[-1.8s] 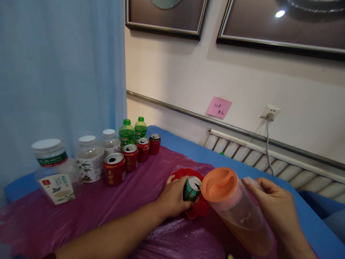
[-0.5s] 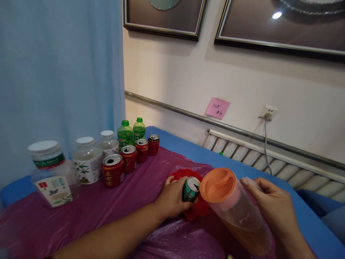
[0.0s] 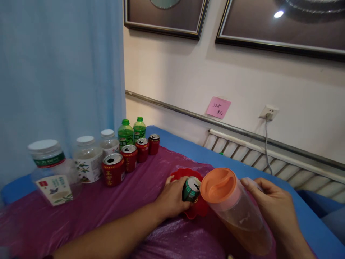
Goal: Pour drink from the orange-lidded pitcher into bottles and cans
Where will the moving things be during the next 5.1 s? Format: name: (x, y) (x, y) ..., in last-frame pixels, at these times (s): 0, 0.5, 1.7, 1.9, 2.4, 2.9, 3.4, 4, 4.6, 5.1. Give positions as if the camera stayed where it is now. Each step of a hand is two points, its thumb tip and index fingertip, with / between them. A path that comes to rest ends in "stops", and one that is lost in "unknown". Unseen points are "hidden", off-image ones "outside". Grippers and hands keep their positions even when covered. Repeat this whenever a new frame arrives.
left hand: (192, 205)/(195, 184) (191, 206)/(195, 184) (192, 206)/(196, 184) (192, 207)/(195, 183) (192, 206)/(196, 184) (192, 207)/(196, 184) (192, 207)/(196, 184) (193, 209)/(196, 185) stops

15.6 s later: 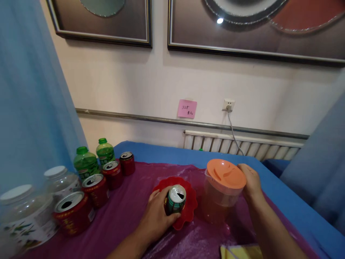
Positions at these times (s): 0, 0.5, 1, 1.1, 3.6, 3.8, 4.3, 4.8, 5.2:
green can: (175, 201) (174, 196) (182, 202) (184, 203) (248, 172) stops
red can with gold lettering: (74, 214) (74, 214) (74, 214) (74, 214) (74, 214) (74, 214) (77, 212) (79, 211) (152, 235)
left hand: (175, 215)/(175, 189) (174, 206)/(171, 183) (179, 216)/(178, 186) (179, 216)/(179, 187) (161, 187)/(161, 177) (155, 178)/(155, 169) (98, 193)/(93, 181) (91, 200)/(87, 192) (151, 226)/(143, 198)
right hand: (238, 168)/(241, 174) (260, 172)/(260, 168) (179, 219)/(191, 186) (179, 220)/(187, 190) outside outside unknown

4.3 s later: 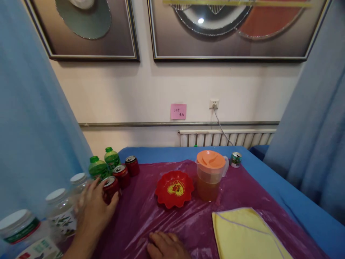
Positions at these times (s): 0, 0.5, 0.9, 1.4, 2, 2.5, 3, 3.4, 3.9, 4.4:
clear pitcher with orange lid: (209, 175) (209, 175) (209, 175) (209, 175) (209, 175) (209, 175) (204, 175) (203, 169) (203, 170) (200, 170)
red can with gold lettering: (102, 200) (105, 200) (157, 200) (187, 194) (175, 179) (169, 181) (170, 183) (168, 185) stops
left hand: (115, 189)/(109, 181) (110, 196)/(106, 190) (159, 202)/(151, 186) (179, 205)/(176, 180) (177, 185)/(172, 171) (173, 187)/(168, 175) (175, 191)/(171, 176) (175, 192)/(171, 176) stops

